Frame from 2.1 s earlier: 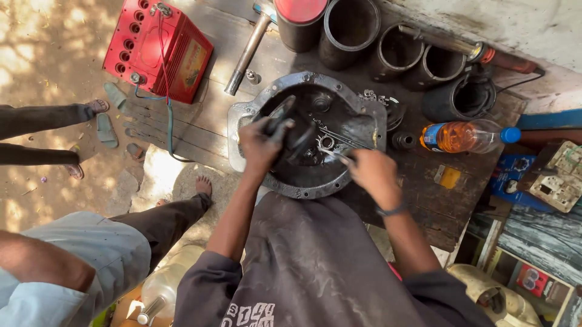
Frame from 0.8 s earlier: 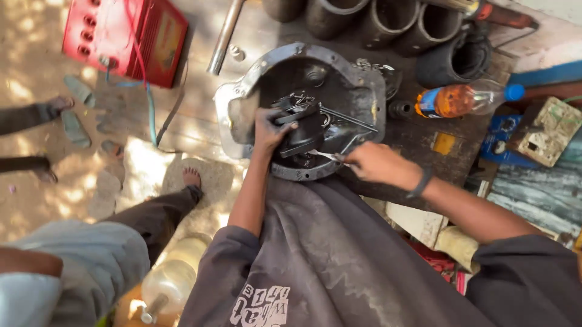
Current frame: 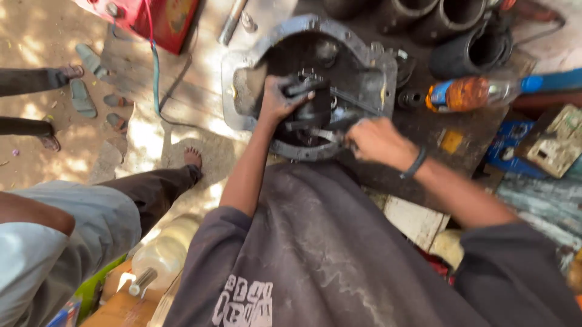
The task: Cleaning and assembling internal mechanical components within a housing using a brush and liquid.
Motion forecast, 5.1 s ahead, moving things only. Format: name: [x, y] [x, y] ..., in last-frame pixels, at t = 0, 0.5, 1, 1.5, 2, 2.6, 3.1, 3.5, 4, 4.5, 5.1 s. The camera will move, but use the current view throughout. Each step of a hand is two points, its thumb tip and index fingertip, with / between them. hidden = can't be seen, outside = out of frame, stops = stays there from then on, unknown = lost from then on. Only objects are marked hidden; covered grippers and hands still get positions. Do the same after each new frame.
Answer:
black flanged metal part: [307, 107] [308, 99] [315, 90] [315, 92] [319, 94] [317, 91] [318, 92] [324, 91] [327, 92] stops
toothbrush: [333, 137] [325, 136] [327, 130] [325, 152] [318, 154] [316, 152] [314, 144] [317, 148] [313, 141] [316, 144] [318, 130]
left hand: [310, 94]/[291, 84] [310, 88]/[300, 84] [323, 77]/[308, 76] [324, 78]/[314, 73] [326, 79]/[307, 71] [321, 75]/[311, 71] [324, 75]/[312, 74] [324, 74]/[303, 70] [332, 75]/[322, 72] stops
right hand: [358, 147]/[352, 144] [332, 143]/[326, 138] [345, 156]/[343, 150] [324, 166]/[327, 164] [312, 176]/[313, 169] [303, 173]/[305, 167] [298, 168]/[301, 168] [297, 171]/[304, 162] [295, 166]/[302, 159] [294, 160]/[302, 159] [300, 149]/[308, 140]

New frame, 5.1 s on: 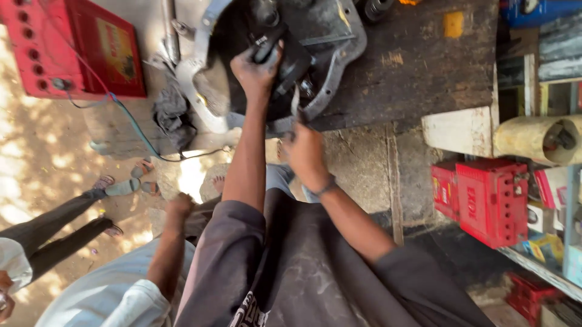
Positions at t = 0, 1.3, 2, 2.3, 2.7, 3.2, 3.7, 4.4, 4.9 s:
black flanged metal part: [284, 60] [279, 54] [282, 58] [284, 53] [282, 73] [259, 73] [223, 85] [289, 84] [287, 77]
toothbrush: [296, 107] [307, 112] [310, 100] [308, 111] [329, 120] [328, 80] [314, 92] [344, 109] [330, 94]
left hand: [279, 42]/[269, 45] [280, 37]/[264, 42] [281, 40]/[266, 56] [285, 37]/[269, 52] [297, 49]/[269, 49] [255, 39]/[249, 68] [211, 75]/[219, 85] [286, 65]/[282, 86] [283, 66]/[277, 80]
right hand: [289, 134]/[293, 121] [291, 145]/[299, 132] [293, 128]/[300, 120] [304, 130]/[307, 123] [334, 139]/[332, 117] [338, 99]/[338, 88] [324, 101]/[321, 92] [347, 131]/[346, 111] [331, 111]/[334, 106]

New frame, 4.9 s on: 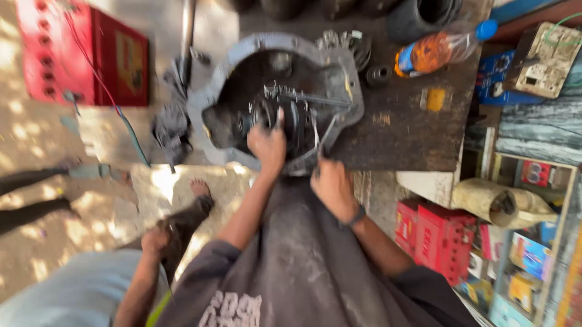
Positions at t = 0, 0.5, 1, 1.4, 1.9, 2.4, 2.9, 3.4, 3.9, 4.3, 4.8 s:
toothbrush: [318, 145] [315, 140] [316, 142] [313, 133] [315, 157] [317, 142] [312, 148] [319, 129] [315, 134] stops
right hand: [318, 161]/[320, 156] [309, 174]/[312, 167] [302, 170]/[309, 160] [298, 162]/[304, 155] [308, 181]/[310, 176] [307, 167]/[310, 163] [307, 172]/[310, 164] [306, 158]/[313, 148] [302, 171]/[316, 148] [307, 163]/[313, 157] [312, 163]/[320, 135]

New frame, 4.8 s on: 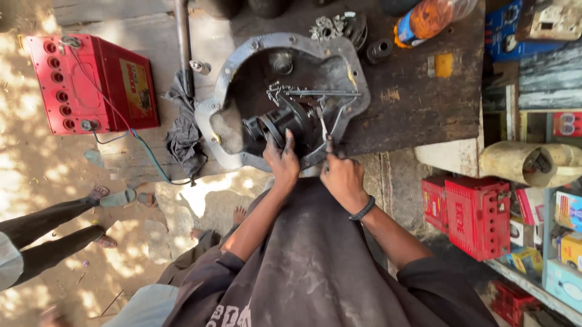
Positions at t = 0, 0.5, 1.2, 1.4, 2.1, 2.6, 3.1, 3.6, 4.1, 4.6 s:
black flanged metal part: [282, 124] [282, 128] [287, 127] [287, 124] [290, 124] [285, 123] [284, 125] [283, 114] [292, 109] [293, 103]
toothbrush: [326, 135] [318, 126] [336, 125] [320, 122] [324, 122] [325, 129] [314, 134] [308, 151] [307, 146] [347, 151]
left hand: [287, 131]/[284, 130] [290, 139]/[283, 139] [294, 139]/[286, 133] [296, 139]/[288, 135] [298, 139]/[292, 131] [301, 143]/[297, 134] [296, 151]/[296, 134] [302, 147]/[294, 131] [293, 123]/[294, 124] [307, 123]/[295, 113]
right hand: [323, 164]/[328, 135] [325, 155]/[321, 127] [341, 150]/[341, 140] [328, 147]/[327, 139] [333, 142]/[322, 123] [329, 141]/[321, 125] [325, 152]/[318, 136] [319, 168]/[310, 143] [317, 164]/[315, 140] [344, 175]/[345, 162]

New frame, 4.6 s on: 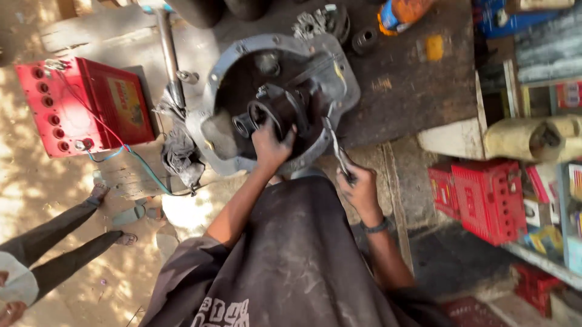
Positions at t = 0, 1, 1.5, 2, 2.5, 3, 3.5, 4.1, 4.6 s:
black flanged metal part: [276, 111] [237, 125] [229, 115] [236, 116] [267, 121] [274, 123] stops
toothbrush: [337, 150] [298, 117] [278, 106] [290, 124] [303, 158] [311, 163] [312, 167] [316, 161] [310, 168]
left hand: [293, 128]/[280, 120] [220, 150]/[220, 132] [207, 133]/[214, 122] [219, 133]/[226, 115] [255, 137]/[260, 130] [262, 137]/[271, 128] [266, 138]/[273, 130] stops
right hand: [338, 173]/[337, 160] [308, 127]/[307, 122] [288, 125]/[290, 123] [295, 135]/[300, 132] [296, 181]/[304, 176] [304, 183]/[309, 176] [302, 185]/[304, 181] [302, 182]/[306, 175] [303, 184]/[311, 168]

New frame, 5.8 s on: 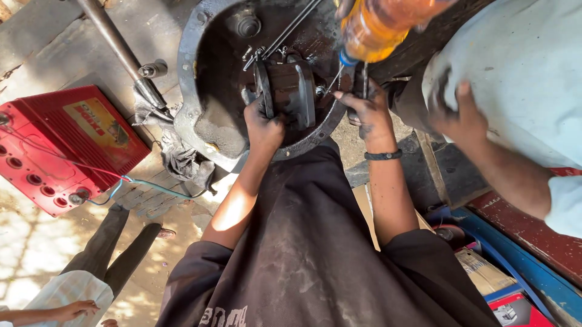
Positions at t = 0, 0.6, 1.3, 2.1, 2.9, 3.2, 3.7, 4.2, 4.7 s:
black flanged metal part: [285, 93] [282, 95] [283, 96] [281, 99] [276, 103] [269, 93] [279, 100] [281, 105] [279, 110]
toothbrush: [366, 82] [364, 85] [362, 88] [360, 79] [378, 11] outside [365, 76] [329, 115] [328, 122]
left hand: [279, 116]/[284, 101] [276, 124]/[283, 107] [277, 124]/[285, 110] [277, 125]/[282, 107] [277, 122]/[281, 107] [279, 121]/[279, 101] [280, 123]/[283, 104] [281, 128]/[287, 112] [278, 131]/[288, 115]
right hand: [339, 96]/[346, 82] [335, 101]/[352, 77] [338, 103]/[346, 80] [330, 91]/[339, 76] [357, 41]/[373, 39] [339, 35]/outside [366, 100]/[367, 81] [329, 149]/[331, 145] [320, 148]/[324, 135]

